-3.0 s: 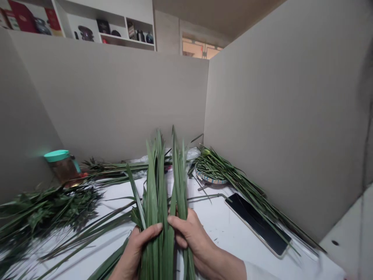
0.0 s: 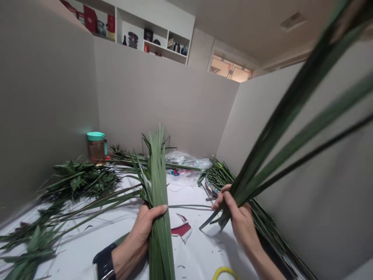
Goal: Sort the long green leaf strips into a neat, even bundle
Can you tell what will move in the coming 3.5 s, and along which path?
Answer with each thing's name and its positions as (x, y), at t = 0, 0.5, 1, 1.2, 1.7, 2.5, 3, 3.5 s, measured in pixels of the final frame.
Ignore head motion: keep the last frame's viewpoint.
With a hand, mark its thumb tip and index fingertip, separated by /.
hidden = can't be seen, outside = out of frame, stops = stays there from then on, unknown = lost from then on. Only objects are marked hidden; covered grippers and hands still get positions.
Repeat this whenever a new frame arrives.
large bundle of long green leaves: (159, 212) (164, 212) (169, 218) (171, 220) (172, 224) (175, 226) stops
small bunch of long green leaves: (286, 128) (209, 183) (195, 195) (195, 195) (199, 194) (200, 192) (195, 196) (197, 196)
left hand: (167, 205)/(160, 206) (175, 207)/(169, 207) (181, 212)/(180, 213) (182, 215)/(180, 215) (182, 217)/(176, 215) (184, 218)/(178, 221) (187, 218)/(183, 223) (186, 219)/(185, 223)
right hand: (224, 192)/(223, 192) (199, 201)/(208, 214) (179, 220)/(182, 223) (183, 220)/(184, 221) (184, 221)/(186, 222) (188, 221)/(190, 221) (185, 221)/(188, 223) (188, 218)/(190, 221)

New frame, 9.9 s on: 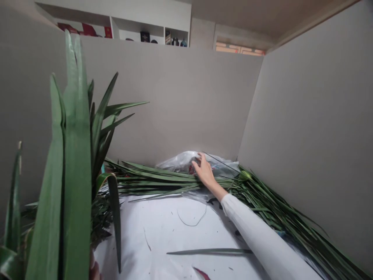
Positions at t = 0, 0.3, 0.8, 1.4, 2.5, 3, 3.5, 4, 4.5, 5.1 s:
large bundle of long green leaves: hidden hidden hidden (97, 269) outside outside outside outside outside outside
small bunch of long green leaves: (166, 182) (166, 182) (162, 175) (152, 205) stops
right hand: (190, 161)/(192, 155) (181, 192)/(180, 180) (181, 183)/(180, 174) (172, 212)/(167, 211) outside/(203, 267) outside (200, 273)/(199, 268) outside/(208, 261) outside/(202, 261) (198, 216)/(193, 214)

